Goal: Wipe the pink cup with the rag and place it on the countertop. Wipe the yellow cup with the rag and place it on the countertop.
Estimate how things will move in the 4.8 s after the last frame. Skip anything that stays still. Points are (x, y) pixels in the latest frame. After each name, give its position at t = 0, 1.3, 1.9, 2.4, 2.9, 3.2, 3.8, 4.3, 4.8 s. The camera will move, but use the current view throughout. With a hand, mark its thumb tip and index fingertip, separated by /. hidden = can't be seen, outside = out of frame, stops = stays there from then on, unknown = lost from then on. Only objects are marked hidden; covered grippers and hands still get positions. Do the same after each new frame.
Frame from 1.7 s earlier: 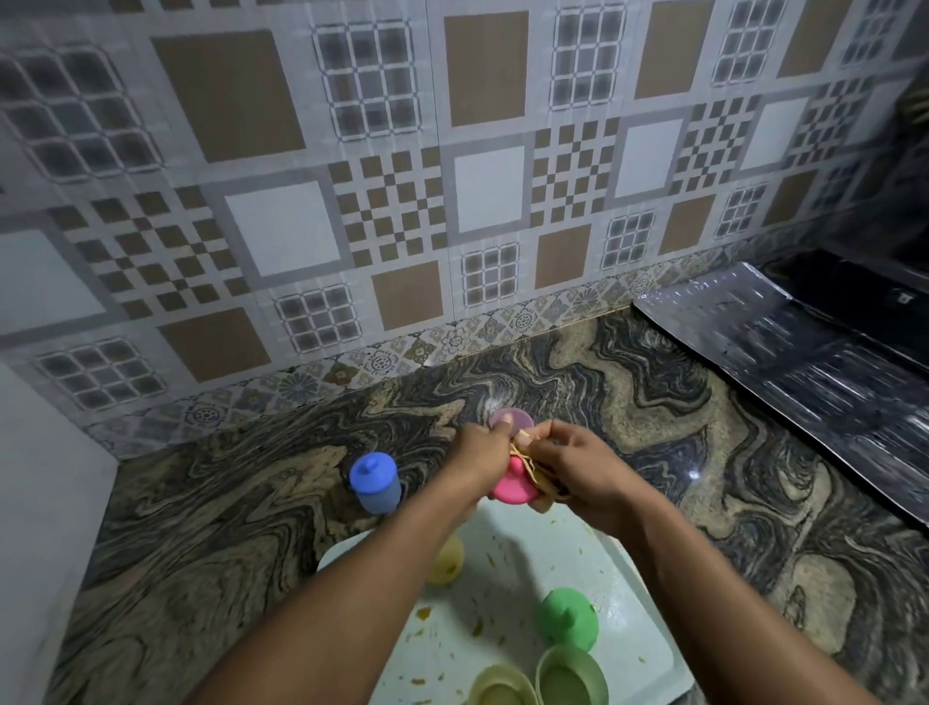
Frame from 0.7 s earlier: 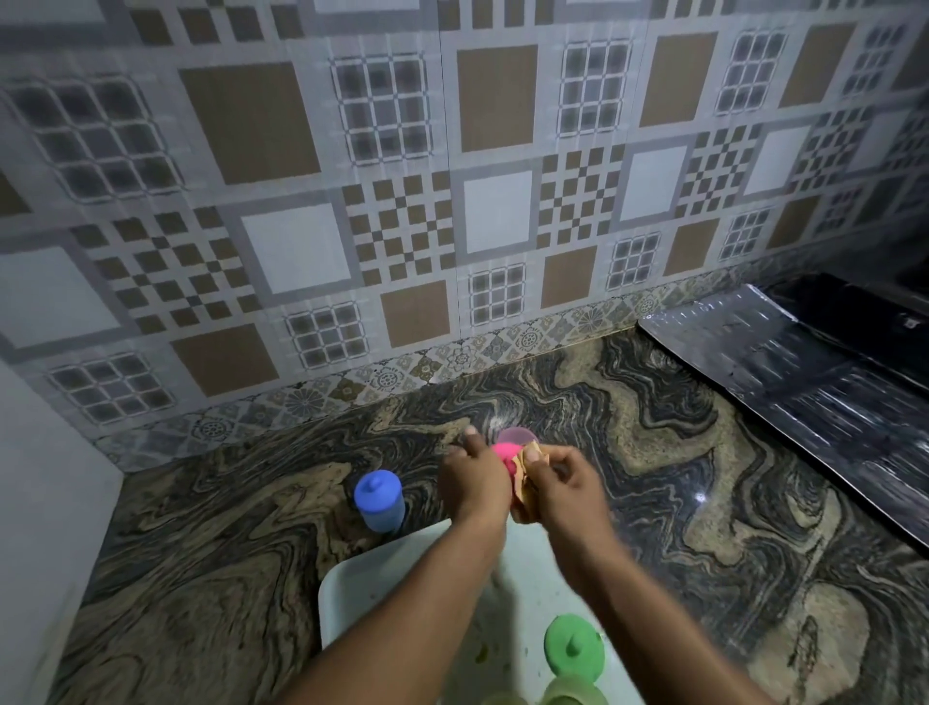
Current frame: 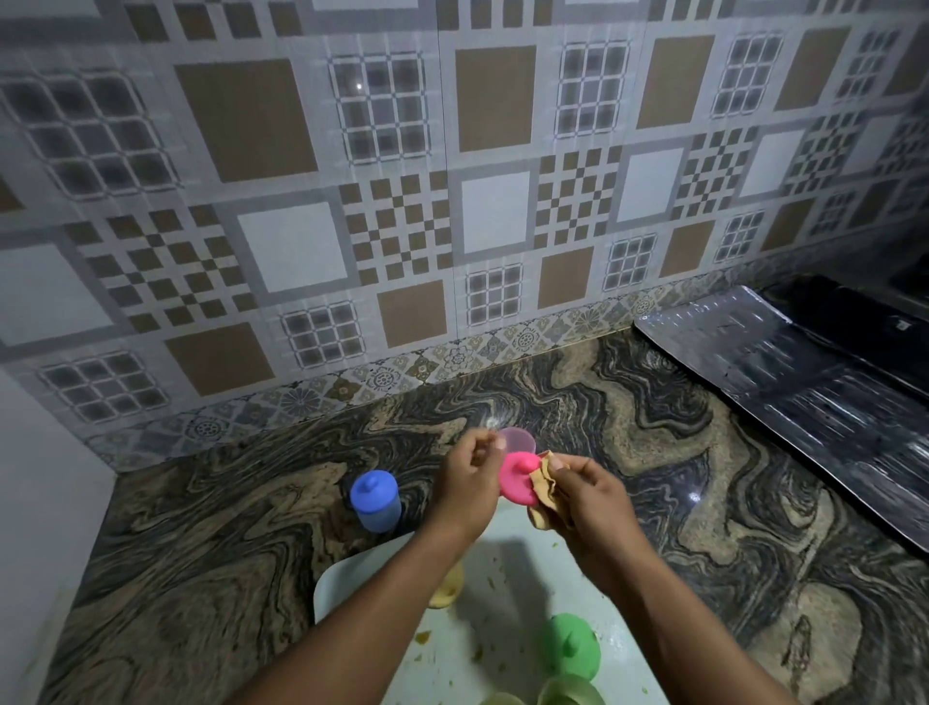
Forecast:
pink lid: (521, 477) (521, 443) (527, 442) (527, 443) (521, 442) stops
tan rag: (546, 493) (567, 484) (567, 495) (564, 499) (570, 502) (568, 520) (581, 610) (538, 560) (493, 583)
yellow cup: (501, 699) (501, 699) (501, 699) (501, 699) (501, 699) (501, 699) outside (506, 576) (488, 539)
left hand: (508, 438)/(513, 448) (521, 434)/(518, 430) (527, 432)/(522, 428) (526, 434)/(521, 430) (534, 455)/(517, 418) (520, 510)/(505, 480) (495, 686)/(481, 683) (486, 522)/(480, 537) (490, 485)/(489, 480)
right hand: (548, 465)/(541, 467) (562, 451)/(548, 462) (561, 465)/(543, 473) (559, 468)/(542, 477) (563, 470)/(547, 479) (566, 492)/(548, 493) (585, 576)/(554, 578) (525, 573)/(498, 553) (487, 497)/(457, 512)

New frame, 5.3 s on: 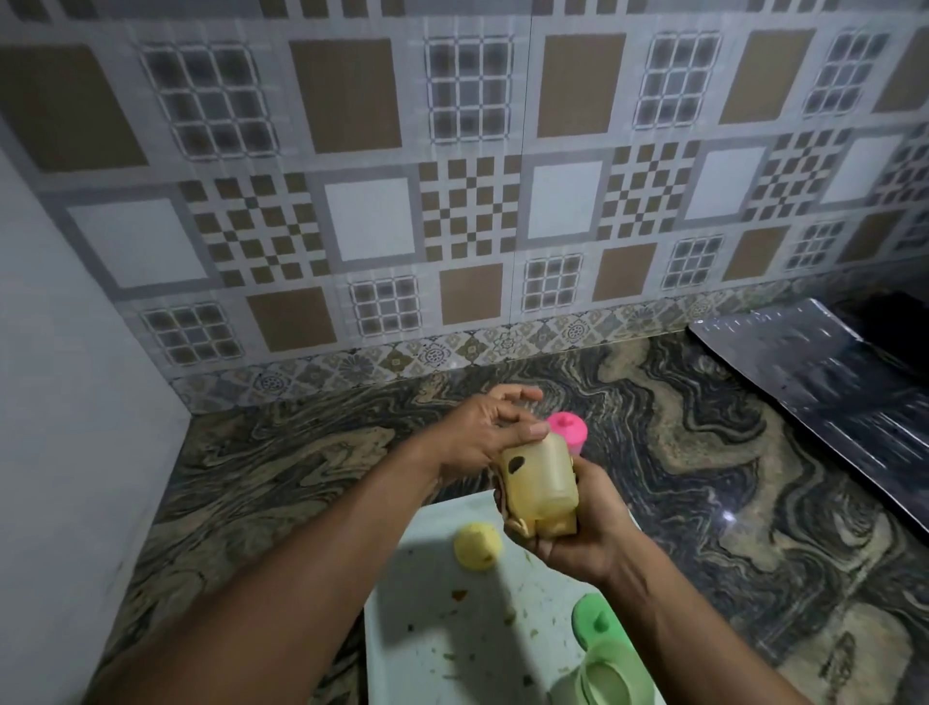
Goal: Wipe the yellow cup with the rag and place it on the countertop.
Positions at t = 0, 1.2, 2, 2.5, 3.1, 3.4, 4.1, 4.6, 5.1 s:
tan rag: (540, 525) (579, 416) (574, 415) (575, 421) (574, 428) (574, 429) (570, 425) (571, 431) (583, 490)
yellow cup: (539, 477) (561, 450) (562, 449) (561, 456) (563, 461) stops
left hand: (542, 429)/(548, 437) (575, 485)/(556, 410) (559, 481)/(562, 422) (564, 488)/(558, 424) (562, 495)/(566, 429) (563, 497)/(563, 430) (565, 491)/(558, 428) stops
right hand: (543, 452)/(506, 467) (589, 423)/(563, 422) (592, 425)/(564, 418) (594, 431)/(564, 423) (593, 435)/(567, 431) (594, 437)/(567, 433) (591, 432)/(562, 426) (587, 437)/(557, 426) (583, 437)/(563, 434)

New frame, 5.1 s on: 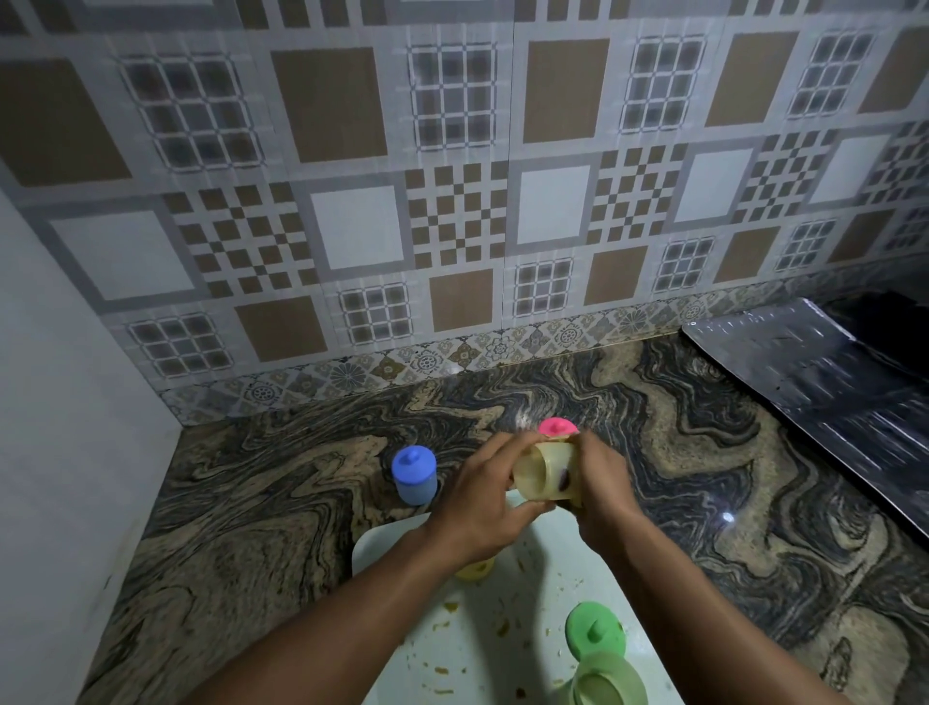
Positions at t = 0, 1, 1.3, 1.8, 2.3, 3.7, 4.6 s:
tan rag: (573, 499) (551, 487) (571, 466) (549, 468) (554, 461) (557, 538) (509, 509)
yellow cup: (547, 471) (526, 447) (495, 441) (474, 445) (485, 420) (490, 458) (490, 458)
yellow lid: (475, 568) (475, 568) (475, 568) (475, 568) (475, 568) (472, 559) (484, 521)
left hand: (555, 504)/(545, 435) (532, 449)/(516, 440) (502, 447)/(473, 421) (506, 465)/(481, 413) (513, 427)/(475, 391) (481, 538)/(475, 510) (484, 501)/(486, 488)
right hand: (573, 444)/(553, 441) (550, 435)/(527, 438) (580, 442)/(565, 449) (556, 456)/(538, 463) (562, 458)/(550, 462) (559, 527)/(538, 527) (529, 525)/(495, 498)

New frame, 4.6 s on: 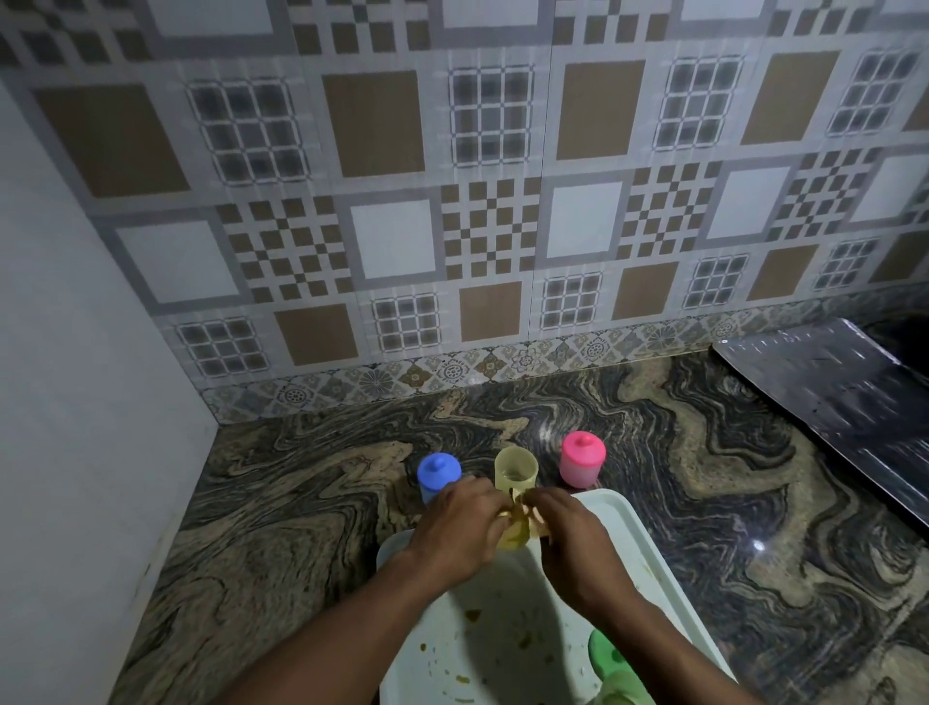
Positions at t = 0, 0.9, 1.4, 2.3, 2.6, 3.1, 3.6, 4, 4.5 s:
tan rag: (534, 520) (536, 502) (546, 528) (565, 496) (575, 544) (565, 494) (560, 515) (540, 492) (570, 476)
yellow lid: (512, 529) (521, 480) (521, 517) (537, 473) (538, 528) (537, 482) (527, 500) (520, 476) (536, 473)
left hand: (509, 511)/(511, 498) (521, 493)/(517, 488) (506, 484)/(504, 491) (535, 443)/(537, 461) (543, 442)/(523, 507) (506, 395)/(517, 447) (523, 416)/(514, 449) (473, 412)/(481, 441) (527, 395)/(527, 436)
right hand: (555, 537)/(520, 508) (545, 487)/(524, 469) (527, 485)/(525, 480) (556, 453)/(546, 454) (544, 495)/(537, 497) (542, 448)/(537, 456) (533, 463)/(529, 474) (539, 459)/(531, 463) (536, 433)/(530, 442)

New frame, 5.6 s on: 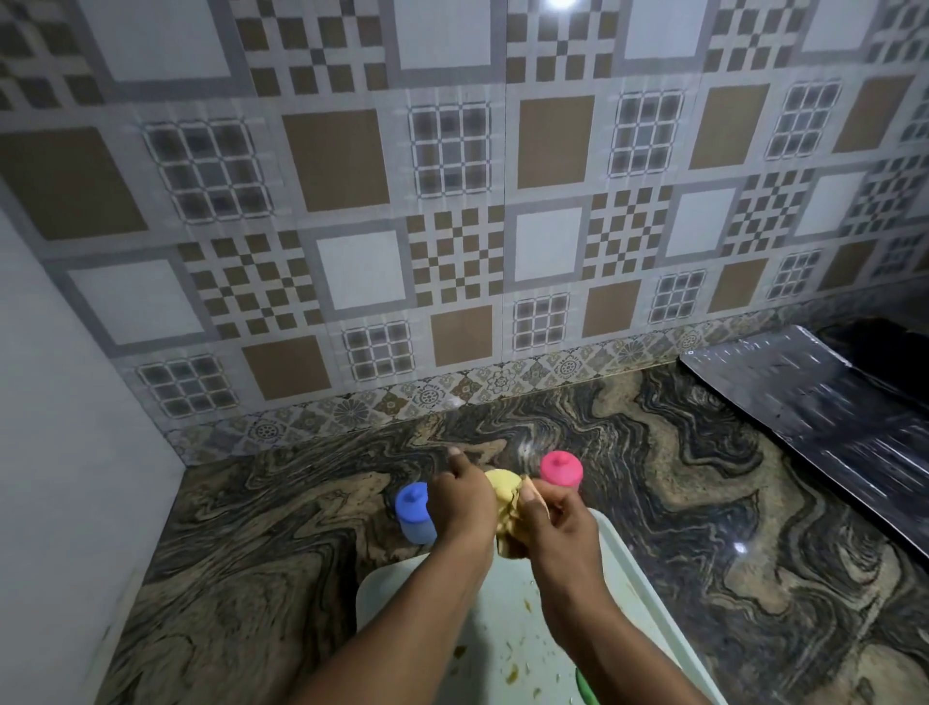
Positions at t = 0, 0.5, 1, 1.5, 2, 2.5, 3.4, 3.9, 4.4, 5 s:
tan rag: (515, 526) (532, 498) (534, 526) (530, 523) (529, 481) (535, 519) (549, 529) (546, 533) stops
yellow lid: (502, 491) (506, 498) (505, 510) (461, 455) (501, 471) (506, 516) (502, 486) stops
left hand: (452, 445)/(463, 477) (462, 429)/(486, 465) (493, 432)/(498, 475) (410, 429)/(440, 453) (473, 424)/(482, 446) (506, 504)/(509, 491) (505, 474)/(496, 466) (507, 473)/(495, 468) (507, 477)/(497, 471) (503, 481)/(493, 472)
right hand: (523, 488)/(519, 490) (505, 459)/(503, 465) (511, 476)/(506, 485) (546, 496)/(544, 495) (526, 450)/(527, 452) (532, 488)/(518, 493) (550, 502)/(536, 506) (547, 506)/(530, 517) stops

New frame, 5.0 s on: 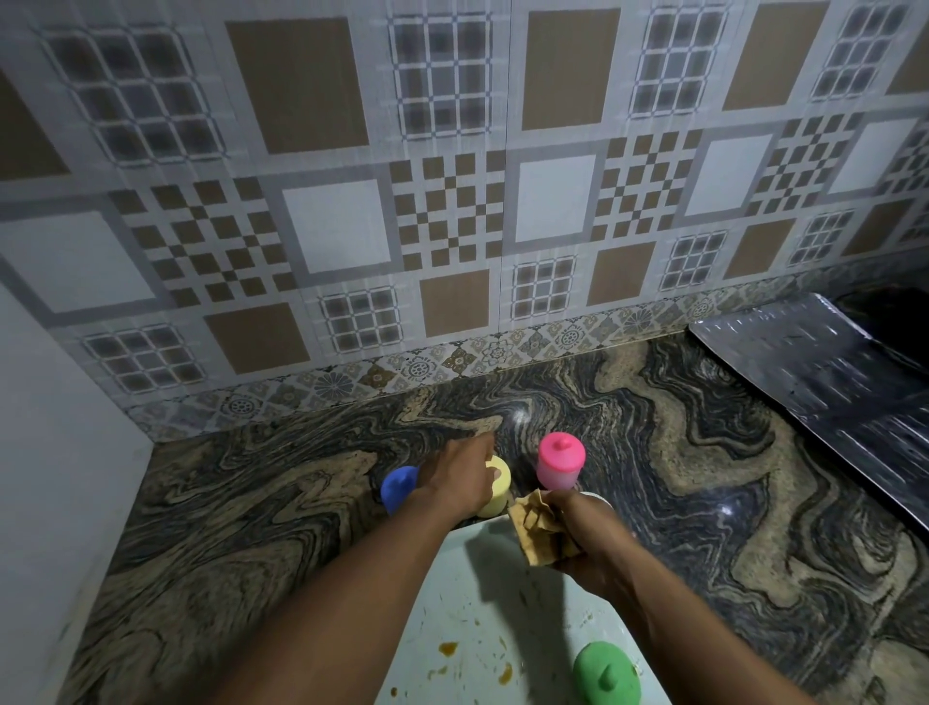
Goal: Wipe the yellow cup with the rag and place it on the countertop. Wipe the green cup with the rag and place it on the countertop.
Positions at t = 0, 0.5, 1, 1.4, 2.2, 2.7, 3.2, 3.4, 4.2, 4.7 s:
tan rag: (539, 528) (559, 529) (569, 524) (617, 560) outside (753, 605) (623, 497) (560, 555) (556, 565) (538, 572)
yellow cup: (493, 500) (521, 486) (518, 487) (526, 491) (526, 491) (526, 491) hidden hidden hidden hidden
yellow lid: (495, 475) (522, 461) (518, 462) (519, 465) (519, 465) (519, 465) hidden hidden hidden hidden
green cup: hidden hidden outside outside outside (587, 580) (573, 522) (575, 497) (564, 505) (546, 515)
left hand: (499, 466)/(488, 456) (524, 455)/(514, 444) (519, 456)/(506, 425) (544, 517)/(532, 490) outside (611, 585)/(602, 587) (609, 501)/(625, 510) (584, 464)/(598, 459) (571, 469)/(581, 475) (557, 483)/(565, 486)
right hand: (542, 497)/(523, 507) (559, 501)/(544, 511) (570, 491)/(551, 490) (635, 505)/(591, 529) (740, 683)/(716, 682) (779, 585)/(729, 575) (641, 481)/(588, 476) (595, 479)/(540, 493) (577, 479)/(528, 499) (547, 489)/(500, 506)

